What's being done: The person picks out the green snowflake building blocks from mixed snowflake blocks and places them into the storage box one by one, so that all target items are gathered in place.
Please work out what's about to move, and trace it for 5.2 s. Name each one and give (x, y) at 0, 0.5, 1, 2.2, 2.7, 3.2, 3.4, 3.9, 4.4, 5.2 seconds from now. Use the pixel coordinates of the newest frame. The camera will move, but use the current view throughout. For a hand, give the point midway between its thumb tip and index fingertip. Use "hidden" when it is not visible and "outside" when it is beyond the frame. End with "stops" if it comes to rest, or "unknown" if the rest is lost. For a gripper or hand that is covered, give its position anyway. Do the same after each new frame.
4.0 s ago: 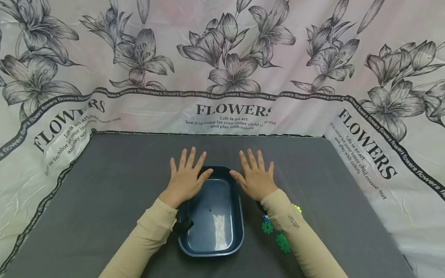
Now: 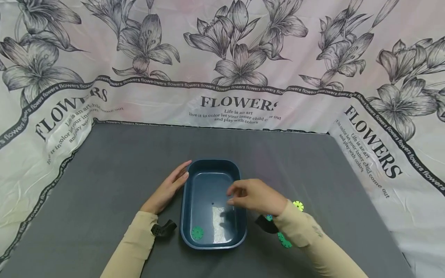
green snowflake block: hidden (294, 220) (300, 219) (225, 181) (200, 205) (197, 215) (196, 217) stops
right hand: (232, 201) (299, 216) (301, 221) (229, 176) (202, 198) (199, 208) (198, 210) (203, 211) (243, 191) (291, 222)

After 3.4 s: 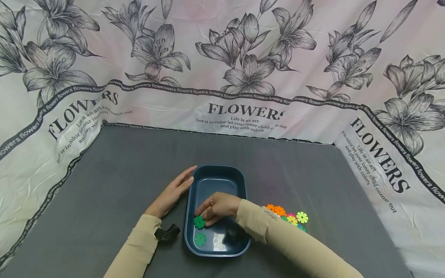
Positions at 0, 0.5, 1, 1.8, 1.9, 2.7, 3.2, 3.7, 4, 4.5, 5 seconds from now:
green snowflake block: hidden hidden hidden (294, 230) (294, 230) (295, 226) (296, 216) (259, 190) (234, 185) (210, 193) (203, 205)
right hand: (203, 216) (207, 216) (248, 198) (296, 232) (296, 233) (296, 226) (298, 210) (265, 185) (239, 181) (214, 188) (206, 200)

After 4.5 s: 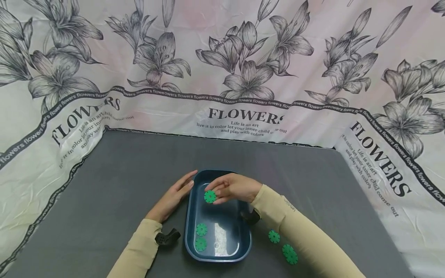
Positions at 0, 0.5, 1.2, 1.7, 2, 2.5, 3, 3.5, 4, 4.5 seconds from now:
green snowflake block: (210, 197) (203, 209) (199, 217) stops
green snowflake block: (303, 239) (303, 239) (303, 239) (303, 239) (303, 239) (303, 239) (303, 239) (303, 237) (301, 234) (280, 209)
right hand: (214, 192) (207, 204) (203, 211) (207, 207) (205, 207) (232, 192) (298, 222) (304, 237) (306, 231) (286, 203)

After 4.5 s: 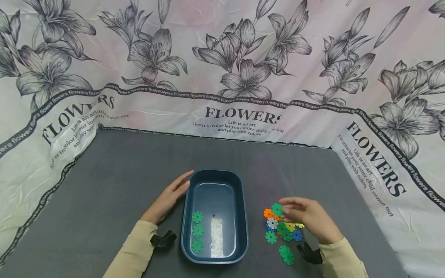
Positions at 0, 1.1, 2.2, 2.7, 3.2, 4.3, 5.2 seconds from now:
green snowflake block: (277, 209) (206, 186) (196, 206) stops
right hand: (283, 204) (213, 181) (201, 200) (223, 185) (260, 210) (252, 193) (285, 227)

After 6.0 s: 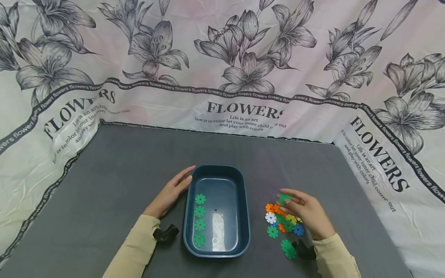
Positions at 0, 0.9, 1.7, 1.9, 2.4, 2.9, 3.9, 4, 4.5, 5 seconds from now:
green snowflake block: (284, 199) (225, 180) (207, 186) (202, 189) stops
right hand: (283, 194) (227, 175) (209, 183) (208, 183) (208, 180) (237, 184) (272, 232) (272, 231) (273, 233) (272, 224)

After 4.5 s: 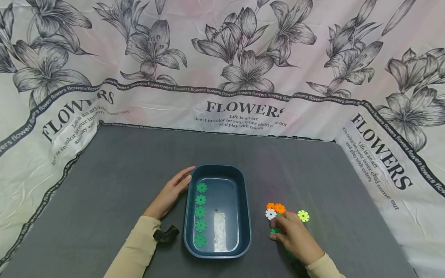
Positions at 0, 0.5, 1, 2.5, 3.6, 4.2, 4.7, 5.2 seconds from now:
green snowflake block: (275, 232) (276, 233) (255, 200) (213, 238) (213, 242) stops
green snowflake block: (291, 253) (291, 253) (291, 253) (291, 253) (291, 253) (289, 248) (291, 242) (289, 219)
right hand: (274, 233) (273, 224) (256, 193) (214, 231) (265, 214) (286, 247) (289, 237) (290, 213)

